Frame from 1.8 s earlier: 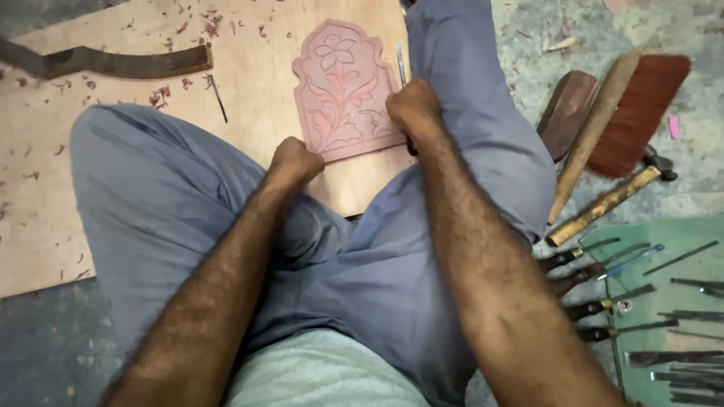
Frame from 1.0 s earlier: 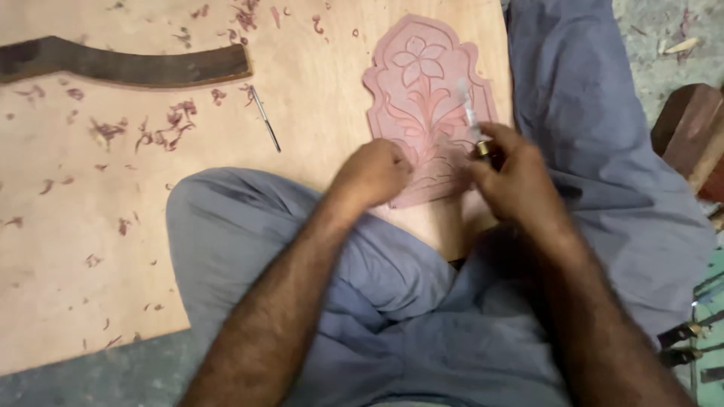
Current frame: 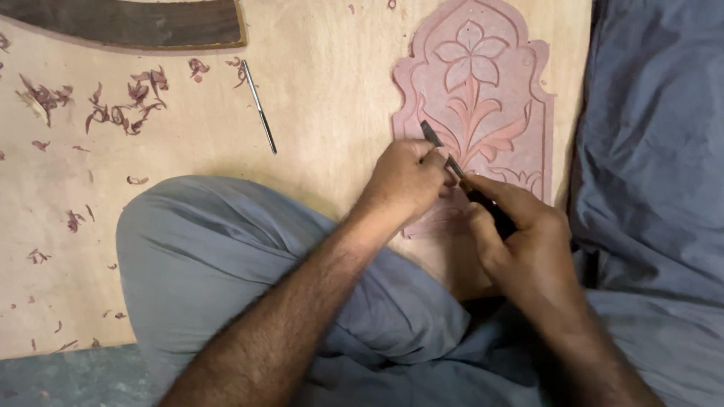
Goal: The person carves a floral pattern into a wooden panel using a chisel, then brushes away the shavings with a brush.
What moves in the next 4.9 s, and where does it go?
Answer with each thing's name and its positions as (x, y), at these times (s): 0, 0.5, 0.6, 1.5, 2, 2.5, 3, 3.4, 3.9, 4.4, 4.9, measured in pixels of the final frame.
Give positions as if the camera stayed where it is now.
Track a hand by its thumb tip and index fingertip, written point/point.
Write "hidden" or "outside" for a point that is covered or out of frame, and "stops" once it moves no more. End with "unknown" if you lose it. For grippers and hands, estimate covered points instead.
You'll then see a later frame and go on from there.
black-handled carving chisel: (465, 182) (455, 178) (453, 179) (454, 168) (453, 191) (448, 182) (450, 181) (465, 182) (449, 188) stops
left hand: (446, 149)/(453, 172) (440, 147)/(445, 172) (439, 143)/(445, 168) (444, 138)/(455, 159) (441, 154)/(450, 173) (439, 143)/(449, 165) (441, 140)/(450, 163) (435, 135)/(449, 150) (439, 153)/(440, 177) (442, 149)/(442, 172) (443, 148)/(443, 174)
right hand: (473, 208)/(473, 179) (464, 206)/(464, 175) (464, 205)/(463, 173) (454, 201)/(456, 172) (456, 225)/(457, 192) (452, 211)/(452, 184) (458, 209)/(453, 182) (465, 207)/(463, 177) (461, 224)/(459, 187) (460, 218)/(457, 183) (462, 213)/(457, 180)

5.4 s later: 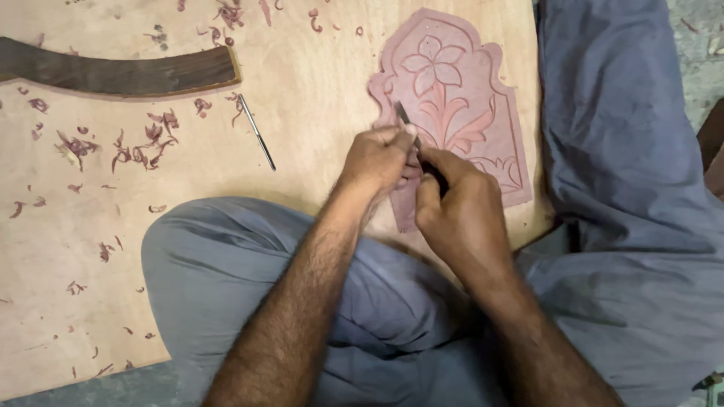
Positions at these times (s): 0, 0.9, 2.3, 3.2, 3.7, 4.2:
black-handled carving chisel: (421, 151) (422, 164) (426, 120) (424, 176) (423, 174) (423, 170)
left hand: (413, 132)/(421, 153) (415, 137)/(419, 158) (406, 112)/(424, 132) (411, 145)/(413, 167) (410, 143)/(414, 162) (409, 142)/(415, 160)
right hand: (430, 176)/(424, 151) (433, 183)/(427, 155) (437, 129)/(422, 114) (434, 197)/(431, 169) (435, 190)/(430, 165) (436, 189)/(432, 162)

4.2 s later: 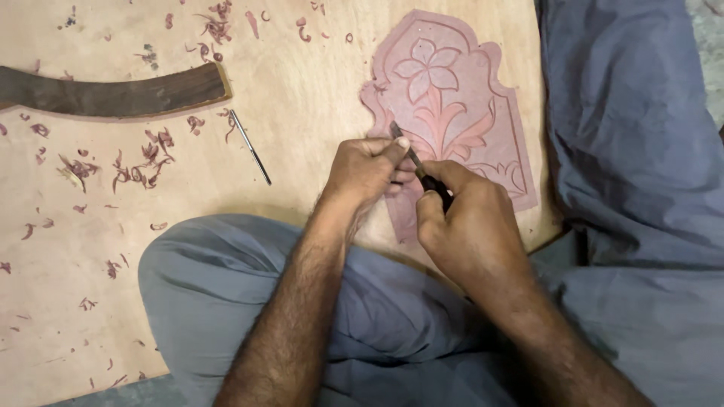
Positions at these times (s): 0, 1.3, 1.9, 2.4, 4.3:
black-handled carving chisel: (420, 172) (411, 94) (460, 161) (429, 146) outside
left hand: (406, 141)/(413, 160) (381, 138)/(382, 124) (380, 148)/(385, 148) (418, 130)/(426, 152) (353, 18)/outside
right hand: (431, 195)/(426, 165) (436, 114)/(420, 92) (477, 183)/(467, 160) (442, 179)/(435, 143) unknown

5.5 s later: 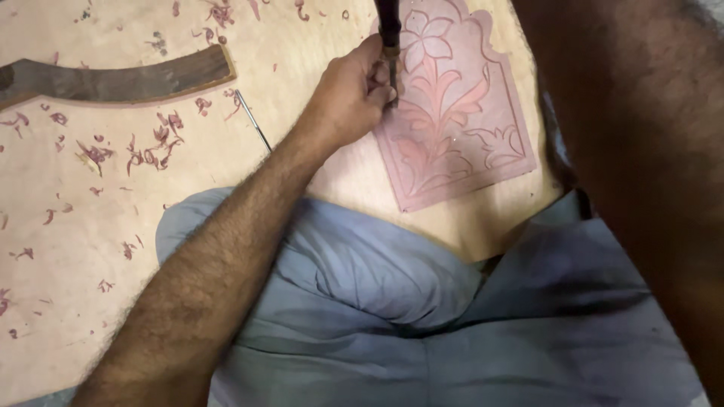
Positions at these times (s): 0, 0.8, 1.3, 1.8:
black-handled carving chisel: (390, 50) (392, 50) (399, 54) (404, 67)
left hand: (385, 86)/(385, 69) (385, 90)/(391, 62) (392, 95)/(392, 59) (391, 104)/(392, 65)
right hand: (353, 31)/(364, 25) (339, 23)/(358, 23) (324, 12)/(349, 16) unknown

